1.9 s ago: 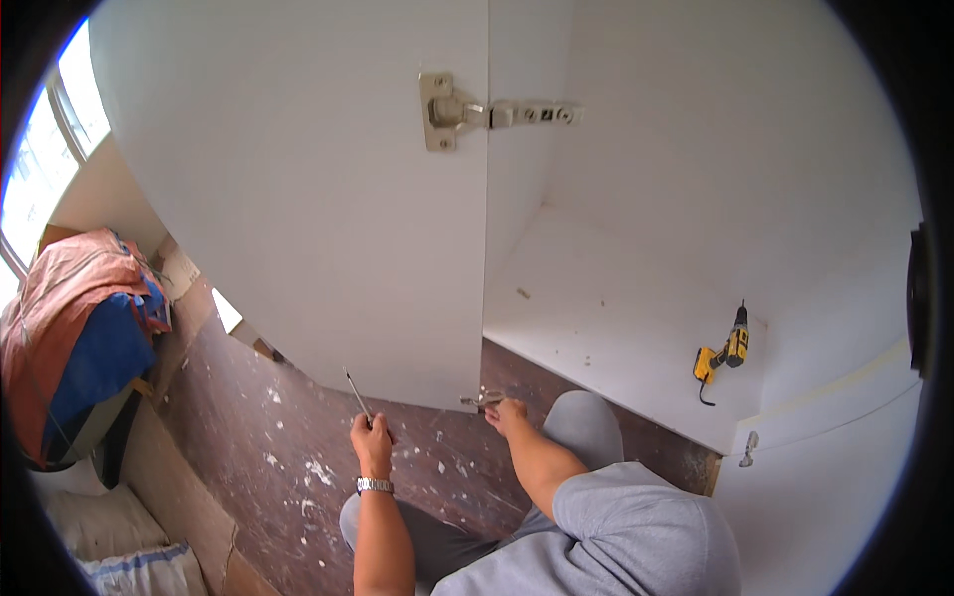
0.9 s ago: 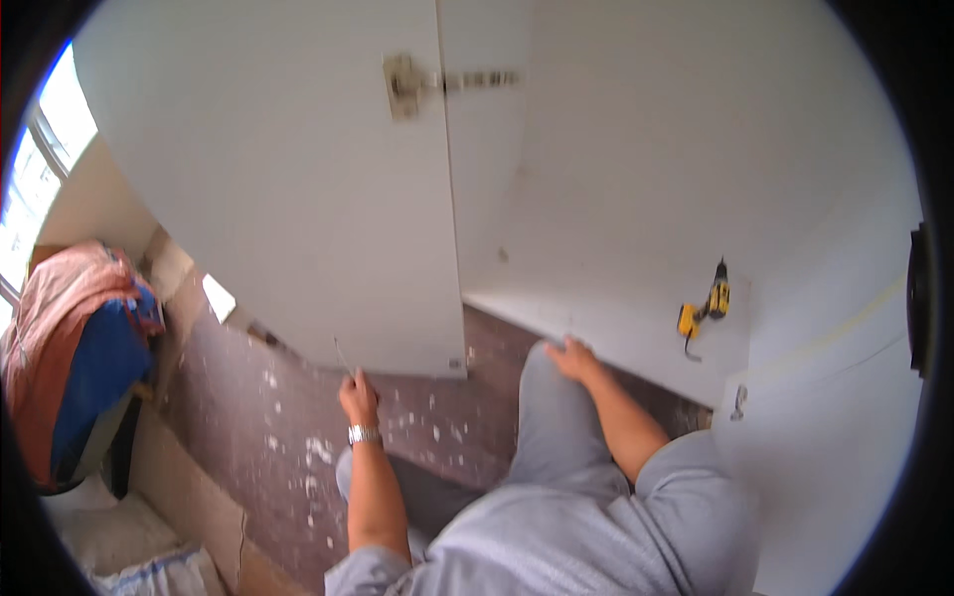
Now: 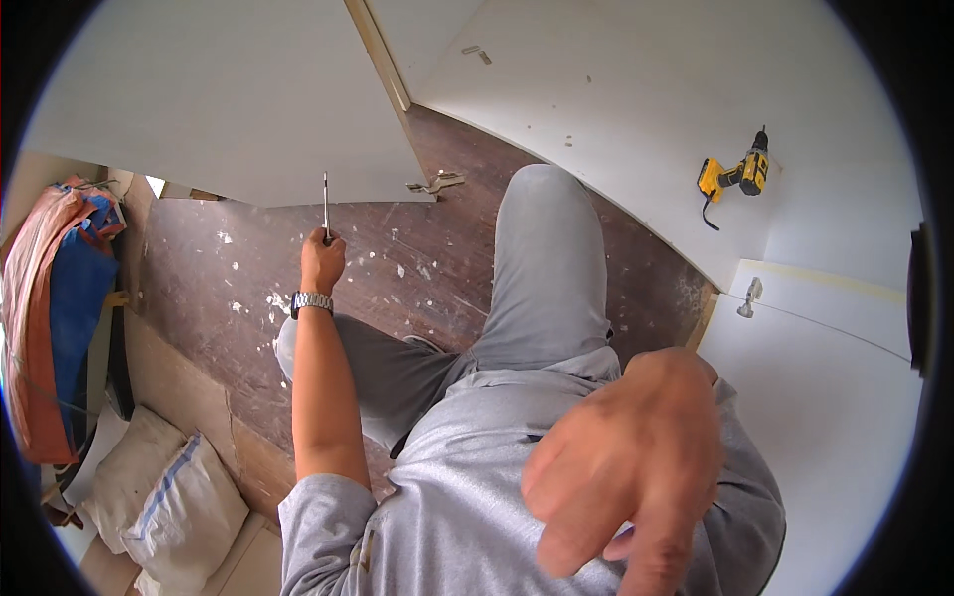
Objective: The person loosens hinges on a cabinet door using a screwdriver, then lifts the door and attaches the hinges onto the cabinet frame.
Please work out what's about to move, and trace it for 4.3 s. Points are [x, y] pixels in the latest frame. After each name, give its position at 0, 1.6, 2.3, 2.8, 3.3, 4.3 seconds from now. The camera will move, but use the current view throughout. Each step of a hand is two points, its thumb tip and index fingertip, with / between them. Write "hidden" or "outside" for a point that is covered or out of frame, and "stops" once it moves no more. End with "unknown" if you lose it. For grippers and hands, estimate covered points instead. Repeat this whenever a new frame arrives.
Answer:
screwdriver with black and yellow handle: [326, 228] [251, 422] [252, 349] [278, 291] [371, 246] [391, 259]
left hand: [336, 241]/[335, 241] [245, 406]/[250, 405] [256, 338]/[257, 339] [283, 282]/[279, 277] [371, 263]/[366, 253] [392, 277]/[387, 270]
right hand: outside [558, 170]/[598, 155] [551, 188]/[599, 156] [569, 123]/[575, 131] [375, 104]/[386, 80] [365, 92]/[385, 86]

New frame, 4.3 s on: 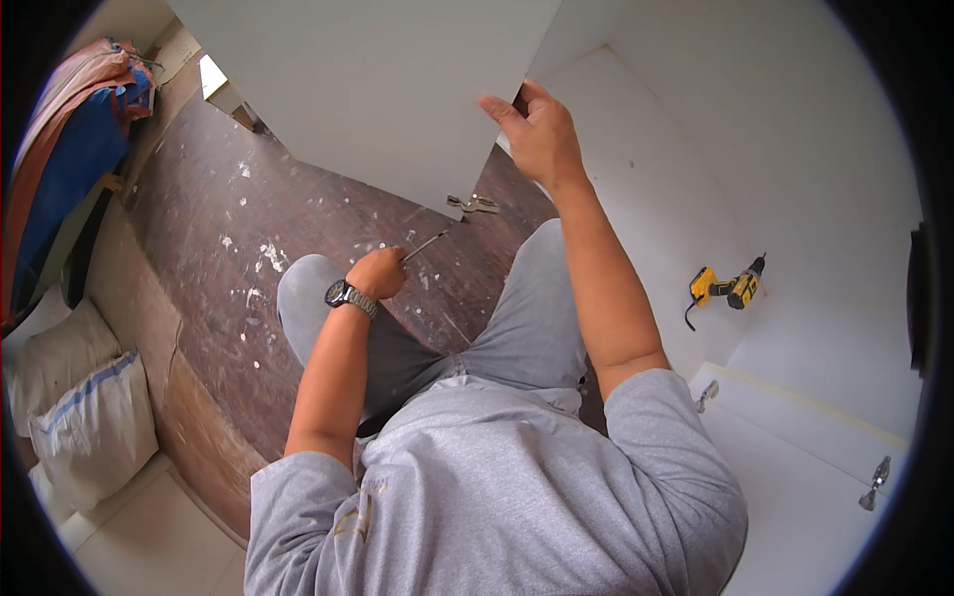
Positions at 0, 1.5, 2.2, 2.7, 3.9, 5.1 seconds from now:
screwdriver with black and yellow handle: [408, 255] [409, 292] [254, 404] [205, 535] [699, 189] [703, 64]
left hand: [404, 271]/[400, 264] [407, 307]/[400, 298] [264, 419]/[275, 420] [228, 546]/[229, 541] [766, 254]/[668, 217] [766, 84]/[674, 81]
right hand: [485, 98]/[495, 101] [517, 202]/[516, 194] outside outside outside outside

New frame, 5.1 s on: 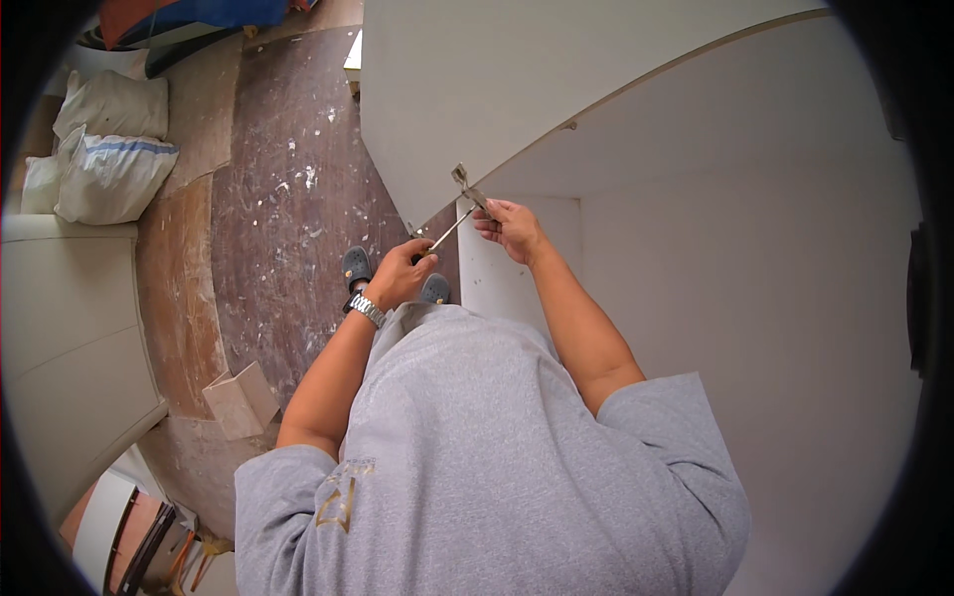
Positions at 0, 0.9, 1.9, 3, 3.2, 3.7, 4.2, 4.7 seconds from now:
screwdriver with black and yellow handle: [431, 249] [433, 236] [433, 234] [432, 240] [433, 233] [433, 236] [419, 239] [345, 289]
left hand: [434, 259]/[430, 248] [429, 245]/[434, 248] [427, 246]/[427, 241] [427, 243]/[430, 244] [423, 246]/[425, 238] [428, 240]/[434, 240] [414, 249]/[412, 243] [346, 294]/[340, 293]
right hand: [490, 201]/[478, 204] [483, 199]/[473, 207] [478, 197]/[469, 206] [479, 198]/[470, 207] [476, 198]/[469, 205] [477, 197]/[470, 206] [474, 201]/[468, 207] [462, 204]/[472, 207]

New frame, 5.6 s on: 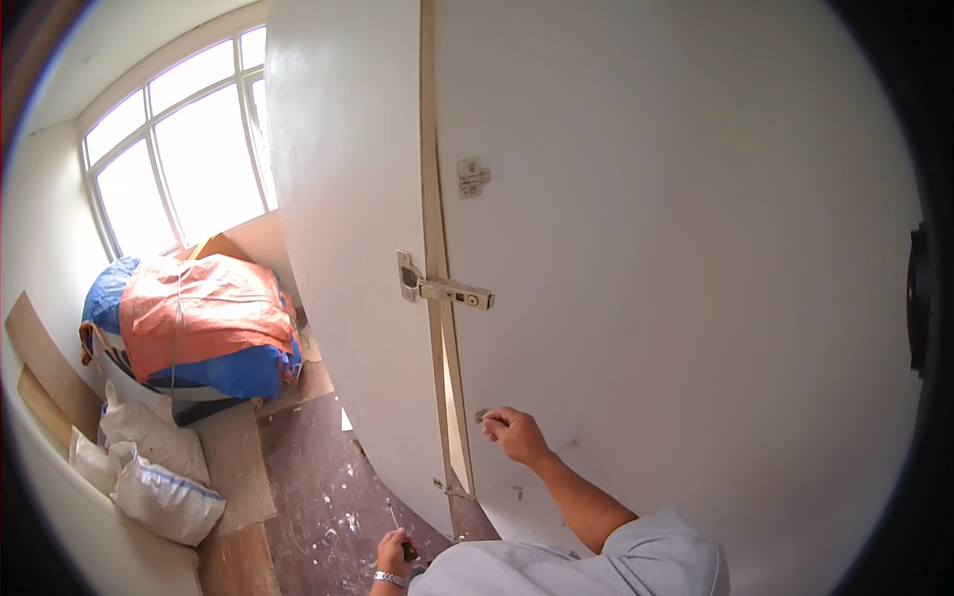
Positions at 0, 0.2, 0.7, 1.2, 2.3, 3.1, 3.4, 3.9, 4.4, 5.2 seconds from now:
screwdriver with black and yellow handle: [401, 535] [403, 532] [367, 556] [400, 517] [393, 541] hidden hidden hidden hidden hidden
left hand: [402, 529]/[405, 533] [403, 520]/[405, 522] [369, 547]/[368, 547] [393, 515]/[398, 516] [381, 545]/[373, 538] outside outside outside outside [396, 555]/[399, 548]
right hand: [489, 421]/[490, 425] [478, 448]/[480, 453] [450, 489]/[451, 496] [432, 538]/[429, 533] [397, 549]/[395, 539] [480, 542]/[484, 544] [477, 537]/[480, 539] [513, 534]/[516, 534] [499, 536]/[501, 538] [485, 527]/[484, 528]

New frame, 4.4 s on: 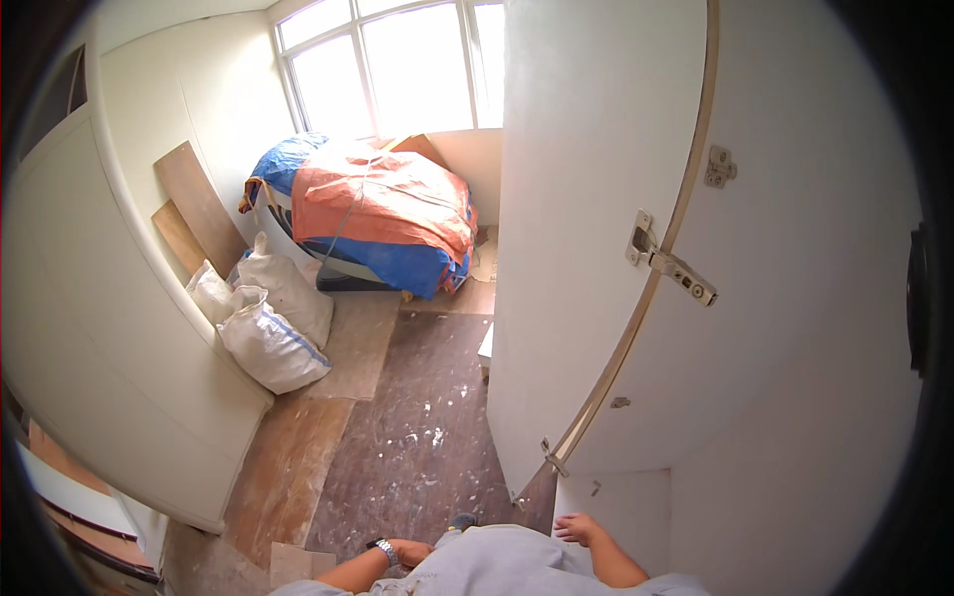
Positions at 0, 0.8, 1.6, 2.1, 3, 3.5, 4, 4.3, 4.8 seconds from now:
white cabinet door with metal hinges: [581, 216] [581, 216] [581, 216] [623, 138] [651, 139] [609, 230] [536, 262] [514, 271] [473, 309]
left hand: [441, 569]/[451, 565] [461, 489]/[467, 484] [472, 437]/[480, 435] [472, 344]/[477, 342] [504, 197]/[515, 212] [471, 184]/[491, 191] [418, 158]/[432, 162] [356, 179]/[376, 179] [261, 276]/[270, 275]
right hand: [554, 520]/[555, 522] [549, 505]/[547, 505] [619, 370]/[650, 356] [619, 345]/[632, 340] [625, 355]/[621, 363] [629, 334]/[621, 348] [665, 255]/[650, 275] [667, 255]/[651, 258] [657, 300]/[636, 307]

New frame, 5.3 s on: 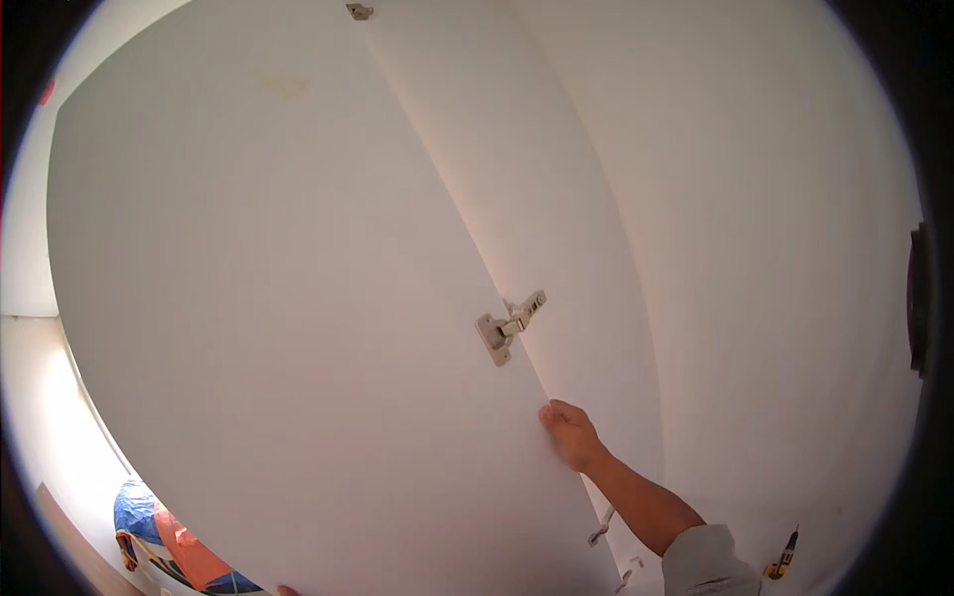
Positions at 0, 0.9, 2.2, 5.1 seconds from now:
white cabinet door with metal hinges: [298, 343] [308, 354] [292, 361] [350, 488]
left hand: [280, 583]/[305, 587] [281, 540]/[304, 564] [287, 541]/[297, 560] [247, 546]/[253, 545]
right hand: [536, 406]/[538, 425] [502, 387]/[504, 401] [505, 345]/[514, 342] [460, 317]/[455, 309]

